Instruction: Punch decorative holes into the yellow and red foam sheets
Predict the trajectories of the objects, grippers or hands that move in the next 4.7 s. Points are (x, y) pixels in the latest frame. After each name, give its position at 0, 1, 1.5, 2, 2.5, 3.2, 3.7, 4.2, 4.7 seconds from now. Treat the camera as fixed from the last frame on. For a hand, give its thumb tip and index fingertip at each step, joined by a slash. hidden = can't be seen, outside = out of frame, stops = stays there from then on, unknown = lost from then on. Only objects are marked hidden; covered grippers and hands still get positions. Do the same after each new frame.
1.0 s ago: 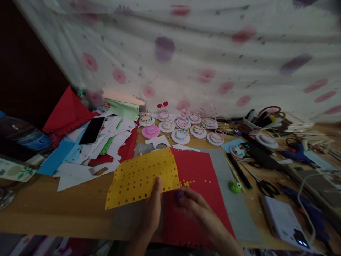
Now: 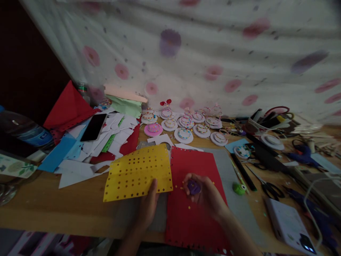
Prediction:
yellow perforated foam sheet: (140, 173) (140, 173) (140, 173) (142, 174) (169, 178) (176, 187) (177, 220) (191, 230) (187, 225)
small purple craft punch: (194, 187) (194, 179) (193, 181) (207, 196) (222, 199) (246, 212) hidden hidden hidden
left hand: (154, 179)/(155, 174) (155, 179)/(156, 175) (155, 179)/(156, 175) (158, 181)/(158, 176) (138, 186)/(139, 180) (129, 199)/(123, 193) (119, 222)/(115, 234) (150, 226)/(138, 181) outside/(144, 182)
right hand: (194, 176)/(187, 181) (196, 173)/(186, 176) (193, 176)/(188, 177) (200, 181)/(201, 195) (207, 194)/(215, 207) (226, 200)/(228, 187) unknown

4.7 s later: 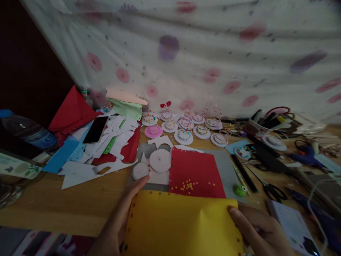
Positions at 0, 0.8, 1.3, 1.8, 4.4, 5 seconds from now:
yellow perforated foam sheet: (184, 225) (192, 233) (192, 241) (200, 232) (191, 184) (189, 183)
left hand: outside/(143, 182) outside/(158, 200) (139, 245)/(171, 216) outside/(183, 235) (174, 196)/(171, 195) (170, 193)/(167, 196)
right hand: (230, 207)/(244, 239) (231, 209)/(243, 241) (250, 233)/(261, 231) (228, 249)/(201, 232) (187, 196)/(187, 183) (181, 198)/(181, 188)

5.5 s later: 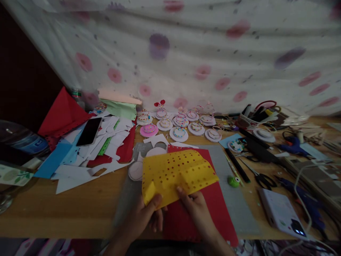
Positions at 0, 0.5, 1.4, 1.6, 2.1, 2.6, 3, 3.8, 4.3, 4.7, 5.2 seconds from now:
yellow perforated foam sheet: (177, 176) (183, 176) (181, 152) (182, 153) (185, 162) (179, 165) (184, 171) (192, 162) (185, 159) (176, 158) (179, 160)
small purple craft punch: hidden hidden (193, 188) (190, 192) (181, 194) (178, 197) (178, 198) (182, 183) (178, 183) (184, 186) (192, 184)
left hand: (161, 192)/(163, 210) (169, 192)/(167, 208) (173, 178)/(175, 188) (173, 180)/(174, 192) (172, 189)/(176, 193) (168, 198)/(174, 200) (170, 199)/(177, 202) (186, 182)/(186, 182) (169, 168)/(173, 166) (159, 160)/(159, 155) (158, 162)/(160, 154)

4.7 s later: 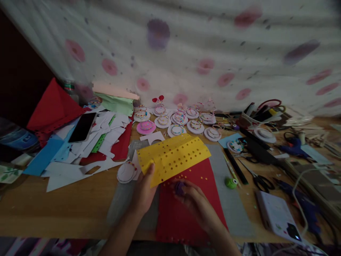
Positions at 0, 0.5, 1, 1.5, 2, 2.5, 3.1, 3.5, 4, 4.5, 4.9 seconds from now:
small purple craft punch: (180, 188) (187, 186) (192, 183) (176, 192) (176, 193) (178, 189) (180, 185) (180, 185) (181, 186) (180, 188) (179, 189)
left hand: (154, 161)/(155, 155) (153, 163)/(155, 154) (153, 164)/(153, 155) (164, 171)/(163, 166) (164, 173)/(163, 168) (166, 171)/(164, 168) (172, 172)/(167, 167) (171, 173)/(167, 167) (171, 174)/(169, 175) (170, 175)/(167, 170) (175, 178)/(173, 181)
right hand: (182, 186)/(177, 182) (177, 183)/(175, 184) (180, 176)/(180, 181) (177, 195)/(173, 180) (178, 196)/(175, 187) (179, 192)/(175, 186) (181, 184)/(178, 181) (181, 184)/(178, 181) (183, 185)/(179, 180) stops

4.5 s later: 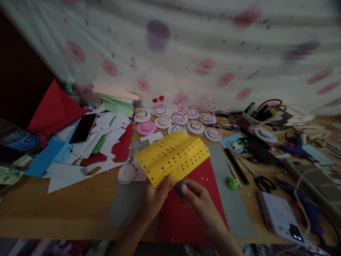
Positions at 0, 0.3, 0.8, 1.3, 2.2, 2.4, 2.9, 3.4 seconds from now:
yellow perforated foam sheet: (172, 157) (179, 162) (183, 165) (182, 168) (169, 160) (166, 158) (164, 158) (163, 158)
small purple craft punch: (181, 188) (180, 189) (180, 191) (174, 188) (171, 191) (182, 179) (185, 178) (186, 179)
left hand: (171, 176)/(168, 171) (176, 179)/(174, 182) (177, 179)/(175, 178) (181, 186)/(179, 183) unknown
right hand: (181, 188)/(179, 184) (182, 188)/(181, 187) (183, 187)/(182, 189) (174, 192)/(178, 192) (173, 189)/(171, 186) (181, 181)/(178, 177) (184, 178)/(183, 176) (185, 179)/(183, 177)

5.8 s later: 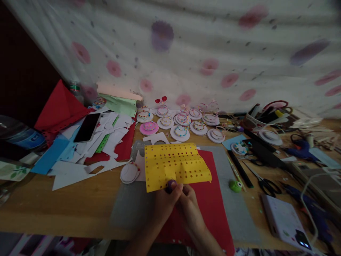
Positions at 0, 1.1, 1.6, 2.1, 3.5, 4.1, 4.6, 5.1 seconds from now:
yellow perforated foam sheet: (175, 166) hidden (150, 166) hidden (171, 171) (168, 171) (168, 166) hidden
small purple craft punch: (171, 186) (184, 182) (187, 185) (178, 192) (178, 191) (172, 190) (171, 185) (184, 188)
right hand: (174, 183)/(172, 187) (184, 183)/(180, 177) (184, 173)/(178, 173) (178, 200)/(173, 186) (179, 188)/(179, 187) (172, 191)/(175, 192) (173, 186)/(169, 182) (185, 183)/(179, 180)

